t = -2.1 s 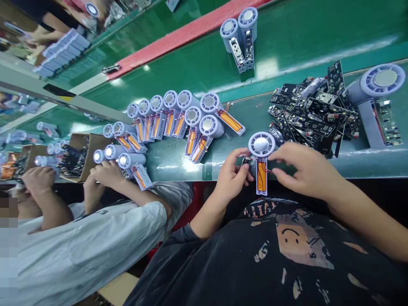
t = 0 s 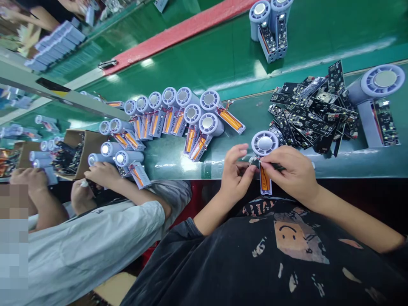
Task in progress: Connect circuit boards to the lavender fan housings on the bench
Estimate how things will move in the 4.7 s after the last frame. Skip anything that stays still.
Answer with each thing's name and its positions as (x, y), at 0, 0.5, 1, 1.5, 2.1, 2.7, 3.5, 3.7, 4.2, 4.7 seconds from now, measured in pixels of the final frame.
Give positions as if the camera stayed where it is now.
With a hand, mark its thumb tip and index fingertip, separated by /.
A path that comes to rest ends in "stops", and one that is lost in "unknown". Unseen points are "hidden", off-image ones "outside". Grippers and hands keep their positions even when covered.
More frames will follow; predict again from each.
black circuit board: (252, 162) (252, 163) (247, 166) (250, 174) (256, 172) (251, 170) (249, 169) (252, 168) (250, 171) (252, 164)
left hand: (254, 167)/(250, 156) (255, 167)/(254, 163) (255, 169)/(254, 169) (253, 169)/(249, 159) (258, 173)/(260, 164) (253, 171)/(254, 163) (247, 167)/(251, 169) (250, 173)/(258, 178) (256, 176)/(254, 174) (257, 171)/(255, 177)
right hand: (263, 161)/(258, 166) (261, 165)/(257, 168) (257, 168)/(254, 171) (261, 162)/(265, 171) (268, 164)/(271, 174) (260, 162)/(265, 170) (279, 173)/(270, 170) (273, 175)/(269, 177) (270, 179)/(266, 188) (261, 174)/(256, 173)

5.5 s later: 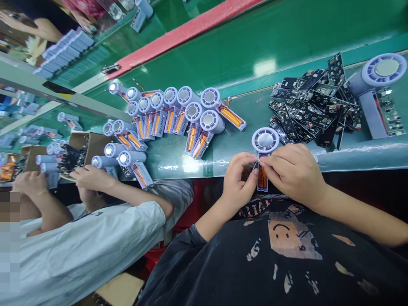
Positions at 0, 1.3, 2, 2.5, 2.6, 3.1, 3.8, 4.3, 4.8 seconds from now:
lavender fan housing: (265, 153) (265, 155) (265, 153) (263, 157) (264, 157) (266, 158) (266, 161) stops
black circuit board: (254, 167) (280, 178) (281, 181) (281, 179) (282, 178) (284, 178) (278, 162) stops
left hand: (257, 169)/(259, 162) (257, 174)/(265, 158) (260, 166)/(265, 162) (261, 162)/(264, 161) (261, 162)/(263, 162) (262, 160)/(272, 133) (261, 165)/(255, 134) (264, 168)/(256, 149) (265, 167)/(255, 148)
right hand: (262, 162)/(264, 167) (270, 179)/(271, 184) (270, 177)/(272, 188) (271, 173)/(273, 184) (271, 173)/(274, 184) (270, 172)/(273, 182) (274, 165)/(275, 163) (280, 163)/(277, 165) (281, 160)/(276, 162)

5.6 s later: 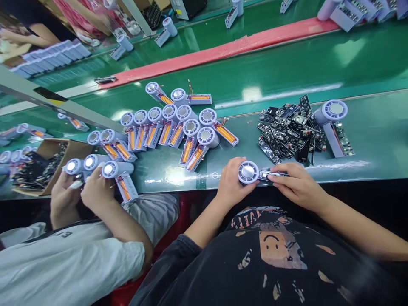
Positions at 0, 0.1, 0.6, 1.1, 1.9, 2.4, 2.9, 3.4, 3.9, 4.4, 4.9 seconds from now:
lavender fan housing: (255, 173) (255, 174) (259, 175) (259, 177) outside (369, 120) stops
black circuit board: (272, 175) (272, 176) (266, 175) (273, 175) outside outside (407, 147) (396, 141) (396, 141) (396, 141) hidden
lavender fan housing: (189, 98) (189, 98) (189, 98) (189, 98) (189, 98) (189, 98) (221, 90) (257, 165) (257, 166) (248, 168) (243, 166)
black circuit board: hidden hidden hidden hidden hidden hidden hidden hidden hidden (293, 139) (223, 176)
left hand: (257, 181)/(246, 161) (256, 183)/(246, 158) (261, 179)/(264, 172) (261, 179)/(263, 174) (245, 174)/(244, 161) (247, 170)/(252, 167) (249, 166)/(253, 165) (236, 185)/(226, 167) (250, 169)/(253, 162) (242, 196)/(245, 185) (230, 186)/(238, 175)
right hand: (276, 181)/(268, 180) (276, 181)/(267, 180) (272, 181)/(264, 180) (271, 183)/(265, 180) (393, 163)/outside (352, 135)/outside (217, 99)/(220, 88) (266, 172)/(263, 165) (280, 151)/(274, 151) (283, 146)/(269, 140) (255, 175)/(248, 176)

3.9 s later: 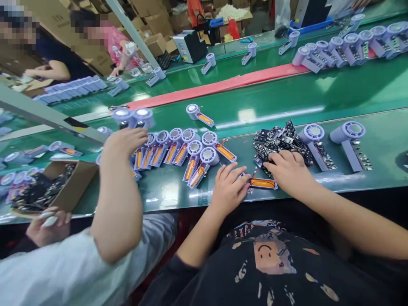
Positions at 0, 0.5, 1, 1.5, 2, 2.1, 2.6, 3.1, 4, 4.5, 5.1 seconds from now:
lavender fan housing: (253, 181) (245, 182) (240, 181) (238, 180) (239, 181) (239, 181) (238, 179) (238, 179) (235, 179) (234, 178) (241, 183)
black circuit board: hidden (280, 157) (223, 191) (210, 198) (219, 202) (212, 201) (223, 205) (226, 200) (229, 206) (229, 205) (230, 202)
left hand: (247, 183)/(249, 177) (241, 208)/(243, 197) (230, 200)/(237, 189) (217, 199)/(216, 195) (223, 206)/(216, 212) (217, 205)/(211, 211) (230, 221)/(231, 198) (227, 202)/(230, 197) (225, 215)/(234, 198) (227, 216)/(233, 202) (234, 210)/(227, 195)
right hand: (273, 167)/(267, 166) (272, 162)/(261, 157) (252, 189)/(246, 190) (249, 189)/(244, 191) (248, 188)/(242, 191) (248, 189)/(242, 192) (245, 188)/(241, 191) (241, 189)/(243, 193) (239, 188)/(244, 196) (237, 191)/(235, 195) (249, 182)/(242, 181)

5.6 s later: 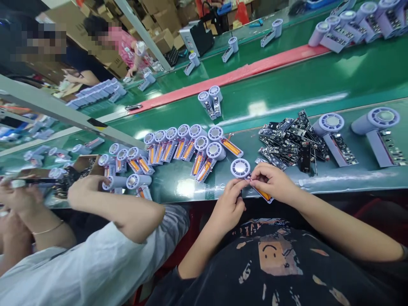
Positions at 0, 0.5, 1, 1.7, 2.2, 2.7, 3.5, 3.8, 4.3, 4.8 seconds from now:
black circuit board: (241, 190) (242, 183) (240, 180) (235, 186) (238, 180) (237, 180) (241, 184) (242, 184) (238, 182) (239, 187)
left hand: (238, 199)/(250, 183) (246, 187)/(250, 185) (243, 185)/(250, 183) (240, 186)/(245, 178) (241, 186)/(244, 186) (242, 185)/(242, 188) (243, 187)/(242, 179) (245, 188)/(243, 179) (239, 184)/(244, 186) (247, 185)/(247, 186)
right hand: (249, 181)/(252, 183) (248, 185)/(249, 189) (252, 179)/(249, 183) (255, 176)/(257, 176) (248, 182)/(244, 186) (246, 185)/(242, 189) (246, 179)/(245, 182) (245, 178)/(244, 183) (256, 183)/(250, 177) (250, 184)/(250, 188)

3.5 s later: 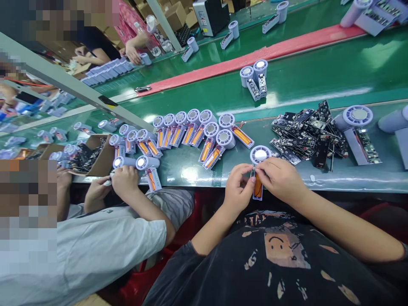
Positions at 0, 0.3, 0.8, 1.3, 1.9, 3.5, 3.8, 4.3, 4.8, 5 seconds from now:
lavender fan housing: (259, 167) (259, 167) (260, 167) (260, 167) (260, 166) (263, 169) (262, 169) (254, 165) (251, 170) (251, 170)
black circuit board: (251, 174) (252, 174) (248, 172) (249, 177) (252, 172) (267, 185) (278, 183) (273, 188) (270, 186) (266, 190)
left hand: (253, 177)/(252, 169) (255, 178)/(253, 170) (249, 173)/(254, 176) (257, 176)/(257, 176) (254, 176)/(251, 165) unknown
right hand: (257, 169)/(255, 173) (256, 168)/(254, 173) (267, 175)/(261, 168) (261, 174)/(261, 178) (261, 169)/(258, 171) (264, 191)/(274, 192) (270, 180)/(270, 186) (268, 184)/(265, 189) (266, 185)/(263, 189) (261, 189)/(260, 193)

